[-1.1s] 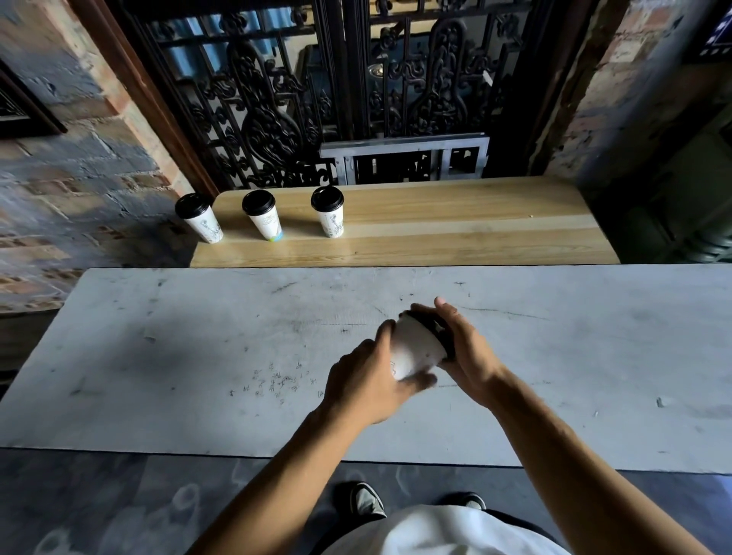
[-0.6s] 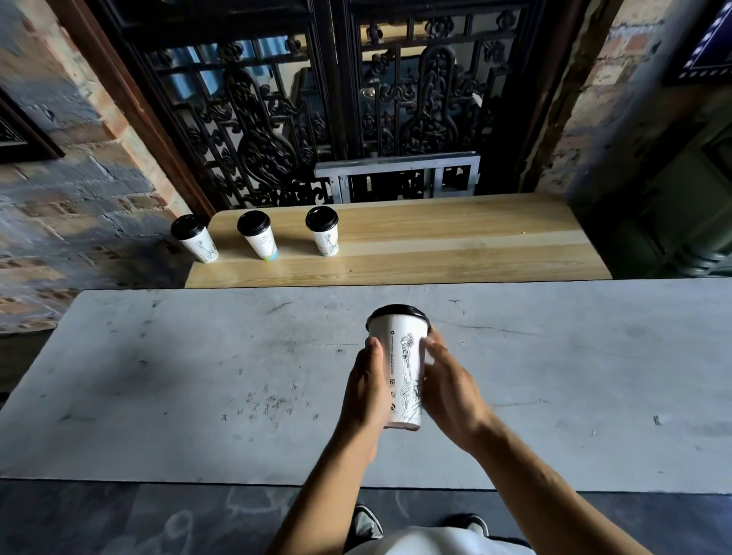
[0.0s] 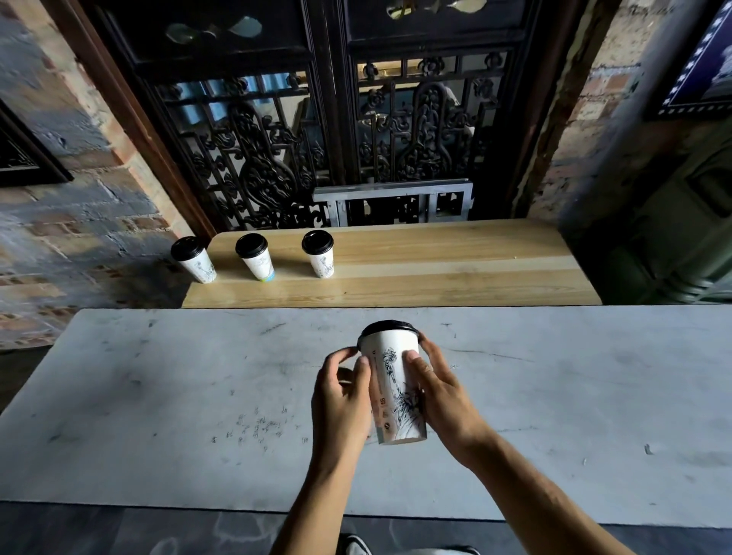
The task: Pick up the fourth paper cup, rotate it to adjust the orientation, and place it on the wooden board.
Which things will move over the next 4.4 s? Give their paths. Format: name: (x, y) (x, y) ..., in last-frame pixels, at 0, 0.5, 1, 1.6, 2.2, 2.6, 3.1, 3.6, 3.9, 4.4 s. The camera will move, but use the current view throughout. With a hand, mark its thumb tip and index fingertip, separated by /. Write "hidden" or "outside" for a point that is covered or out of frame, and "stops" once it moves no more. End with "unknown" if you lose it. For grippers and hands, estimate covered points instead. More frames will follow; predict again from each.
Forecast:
white paper cup with black lid: (393, 381) (406, 367) (403, 358) (399, 354) (407, 352) stops
left hand: (364, 357)/(367, 350) (375, 358)/(381, 344) (369, 351)/(379, 336) (364, 354)/(372, 331) (383, 355)/(382, 335) (382, 363)/(384, 340) (383, 365)/(386, 350) (389, 365)/(378, 352) (375, 370)/(386, 352) (387, 363)/(380, 349)
right hand: (406, 352)/(409, 331) (436, 347)/(426, 315) (428, 348)/(409, 335) (433, 357)/(419, 331) (432, 353)/(410, 340) (434, 361)/(421, 329) (426, 364)/(413, 333) (433, 362)/(423, 327) (428, 364)/(415, 330) (432, 367)/(425, 329)

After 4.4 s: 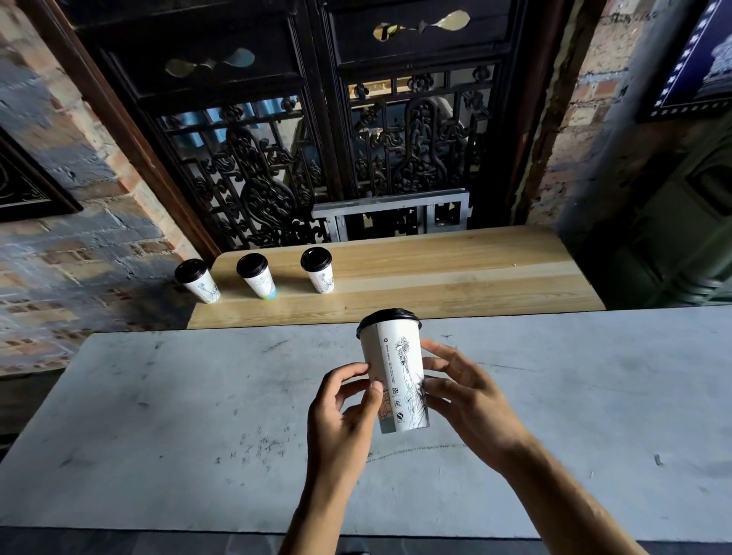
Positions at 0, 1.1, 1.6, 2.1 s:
white paper cup with black lid: (396, 370) (387, 301) (390, 262) (392, 263)
left hand: (376, 384)/(369, 370) (392, 322)/(378, 298) (383, 287)/(379, 266) (384, 291)/(381, 273)
right hand: (422, 385)/(415, 347) (394, 322)/(396, 296) (393, 280)/(393, 267) (396, 288)/(398, 269)

